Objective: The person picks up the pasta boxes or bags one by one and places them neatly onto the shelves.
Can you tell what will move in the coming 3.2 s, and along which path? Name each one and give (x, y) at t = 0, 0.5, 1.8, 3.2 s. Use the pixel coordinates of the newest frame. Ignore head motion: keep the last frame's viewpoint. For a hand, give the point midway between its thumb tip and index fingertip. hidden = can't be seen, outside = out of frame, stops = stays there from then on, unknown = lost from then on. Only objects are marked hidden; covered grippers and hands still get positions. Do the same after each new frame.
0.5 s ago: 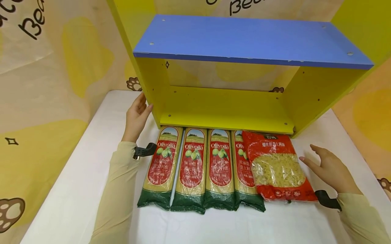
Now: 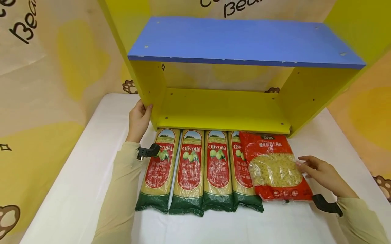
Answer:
right hand: (296, 162) (289, 166) (282, 164) (284, 153)

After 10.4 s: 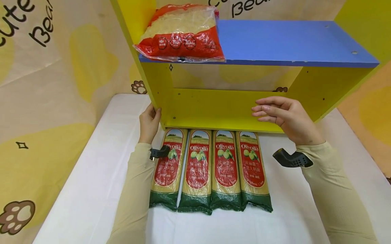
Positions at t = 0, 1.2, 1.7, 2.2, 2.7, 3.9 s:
right hand: (258, 106) (273, 151) (271, 159) (268, 161) (263, 160) (252, 160)

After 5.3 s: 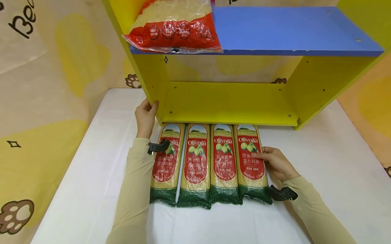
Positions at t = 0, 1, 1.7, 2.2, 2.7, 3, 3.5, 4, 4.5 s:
green Olivoila spaghetti pack: (251, 161) (250, 161) (252, 166) (253, 169) (256, 176) (257, 178) (267, 172) (275, 166) (281, 159)
right hand: (250, 153) (247, 154) (249, 160) (251, 164) (252, 170) (254, 171) (266, 166) (274, 160) (280, 156)

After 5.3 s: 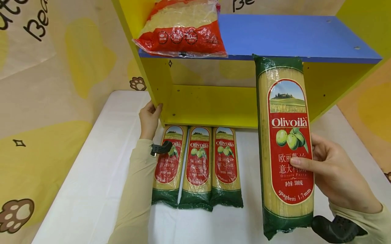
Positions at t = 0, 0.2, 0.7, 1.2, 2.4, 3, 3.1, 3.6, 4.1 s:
green Olivoila spaghetti pack: (287, 144) (287, 135) (282, 116) (278, 96) (263, 45) (257, 35) (257, 35) (251, 33) (251, 34)
right hand: (289, 145) (290, 138) (284, 117) (280, 95) (263, 42) (255, 30) (255, 31) (249, 29) (248, 32)

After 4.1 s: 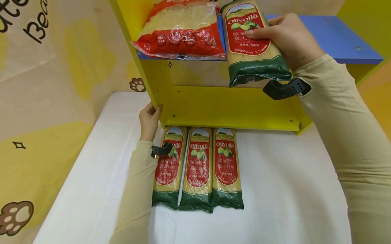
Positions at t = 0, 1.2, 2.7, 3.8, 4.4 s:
right hand: (247, 34) (247, 31) (276, 47) (268, 97) (259, 132)

